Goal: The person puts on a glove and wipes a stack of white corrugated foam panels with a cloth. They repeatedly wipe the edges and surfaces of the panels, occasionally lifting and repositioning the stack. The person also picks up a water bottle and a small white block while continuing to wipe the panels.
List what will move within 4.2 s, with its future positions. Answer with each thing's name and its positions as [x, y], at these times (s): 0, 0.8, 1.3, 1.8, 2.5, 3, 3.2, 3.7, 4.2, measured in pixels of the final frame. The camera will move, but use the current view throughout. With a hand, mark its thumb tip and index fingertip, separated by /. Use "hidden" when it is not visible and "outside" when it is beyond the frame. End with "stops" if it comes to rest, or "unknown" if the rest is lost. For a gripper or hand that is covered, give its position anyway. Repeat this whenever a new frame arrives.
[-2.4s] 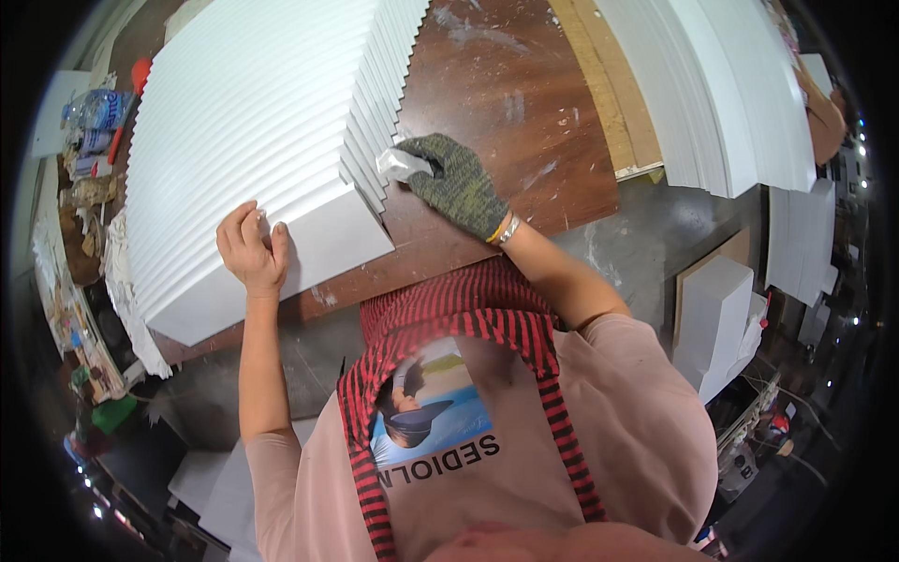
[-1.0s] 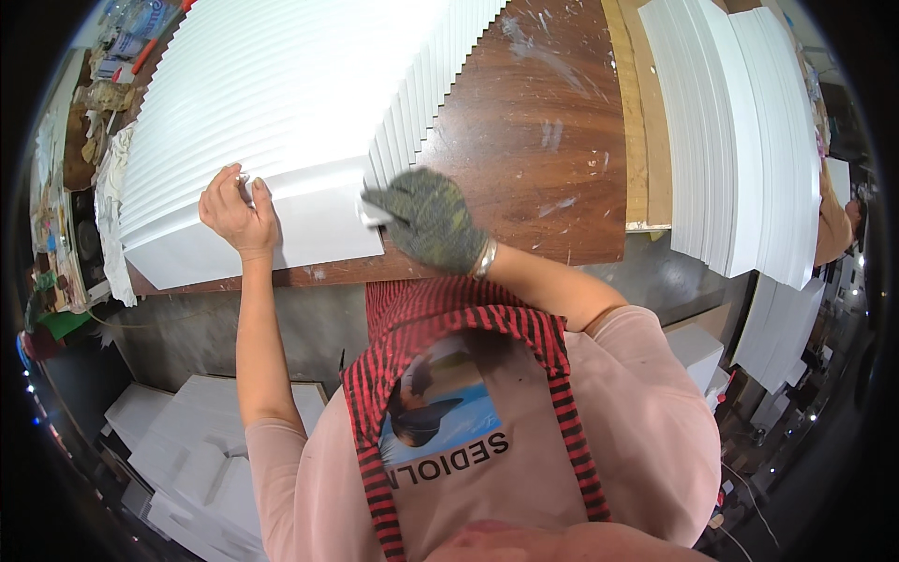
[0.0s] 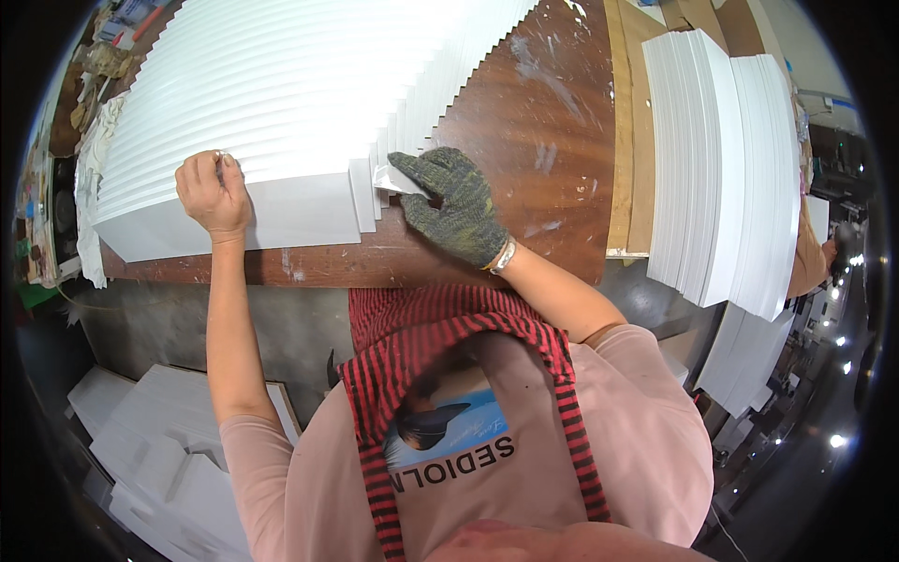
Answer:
small white block: [395, 178] [374, 185] [391, 182] [393, 146] [398, 156] [395, 124] [408, 172] [398, 136] [391, 137]
right hand: [413, 196]/[398, 161] [385, 205]/[379, 168] [397, 201]/[391, 164] [398, 176]/[403, 134] [396, 178]/[403, 141] [404, 148]/[403, 116] [409, 177]/[400, 147] [410, 153]/[402, 123] [405, 156]/[393, 127]

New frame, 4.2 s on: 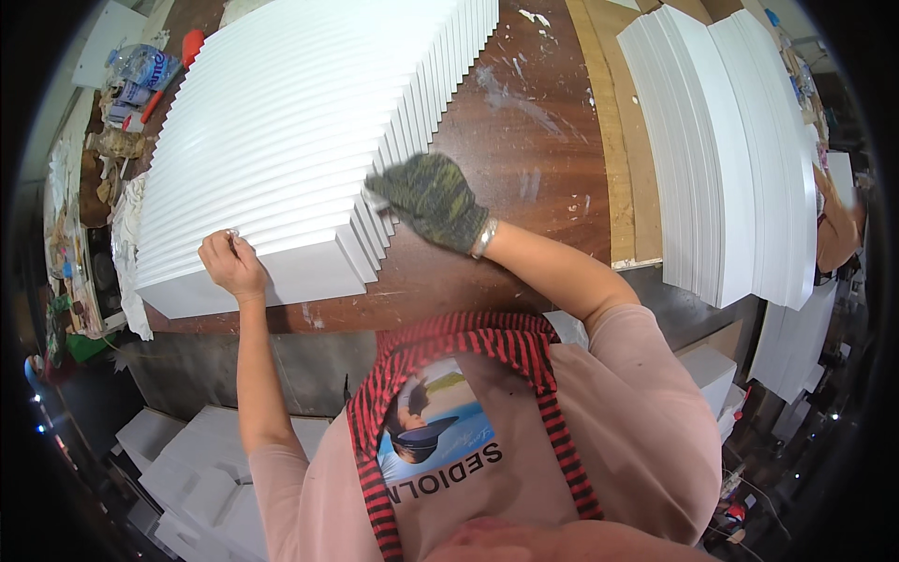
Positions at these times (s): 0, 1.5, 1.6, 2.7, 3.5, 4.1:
small white block: [375, 195] [237, 287] [236, 286] [142, 228] [123, 237] [121, 240]
small thin scraper blade: [233, 233] hidden hidden [109, 261] [124, 261] [124, 253]
left hand: [236, 238]/[233, 234] [246, 253]/[234, 241] [231, 263]/[220, 248] [111, 264]/[109, 265] [121, 268]/[123, 273] [124, 268]/[125, 273]
right hand: [391, 209]/[374, 186] [248, 298]/[236, 278] [240, 295]/[232, 276] [143, 230]/[143, 229] [121, 241]/[123, 239] [120, 236]/[123, 242]

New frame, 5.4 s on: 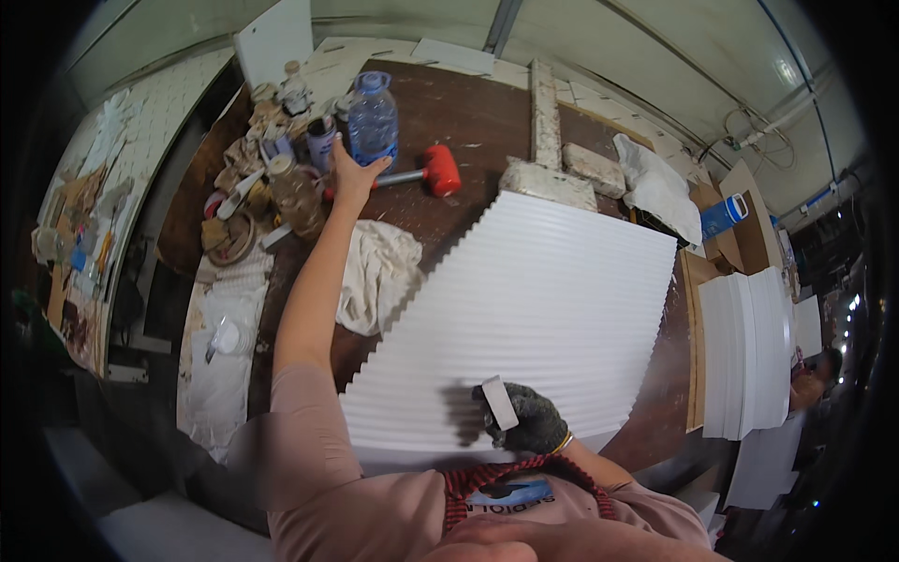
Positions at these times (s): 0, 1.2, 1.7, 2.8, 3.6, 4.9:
clear water bottle with blue label: [372, 124] [230, 369] [224, 425] [220, 432] [215, 419] [354, 145]
left hand: [386, 159]/[340, 136] [231, 395]/[211, 345] [223, 426]/[205, 392] [221, 433]/[193, 397] [216, 426]/[199, 388] [309, 242]/[290, 205]

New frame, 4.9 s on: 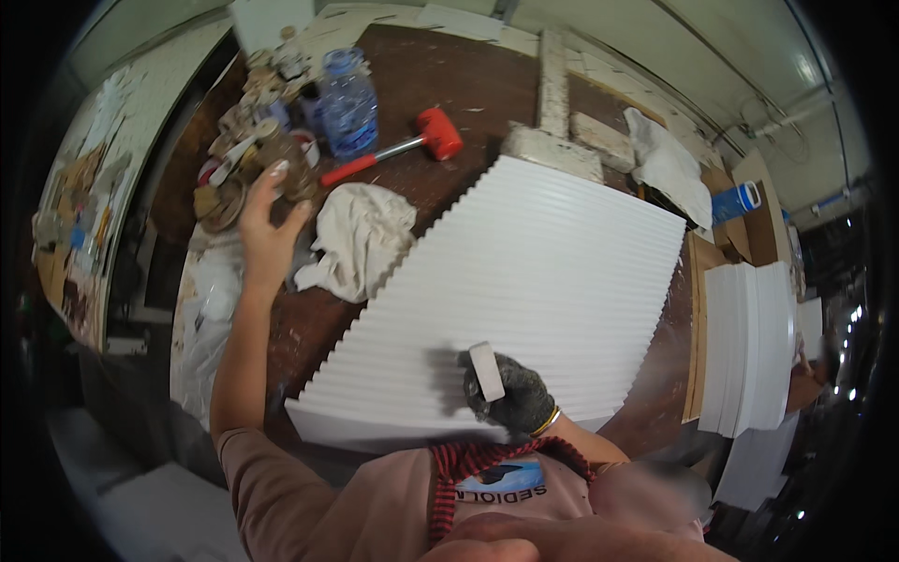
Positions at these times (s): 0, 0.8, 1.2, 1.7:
small white block: [486, 371] [252, 303] [244, 311] [242, 304]
left hand: [296, 206]/[277, 168] [198, 313]/[194, 314] [205, 309]/[201, 304] [196, 327]/[189, 328]
right hand: [504, 367]/[456, 359] [258, 305]/[249, 296] [246, 304]/[249, 311] [246, 293]/[245, 306]

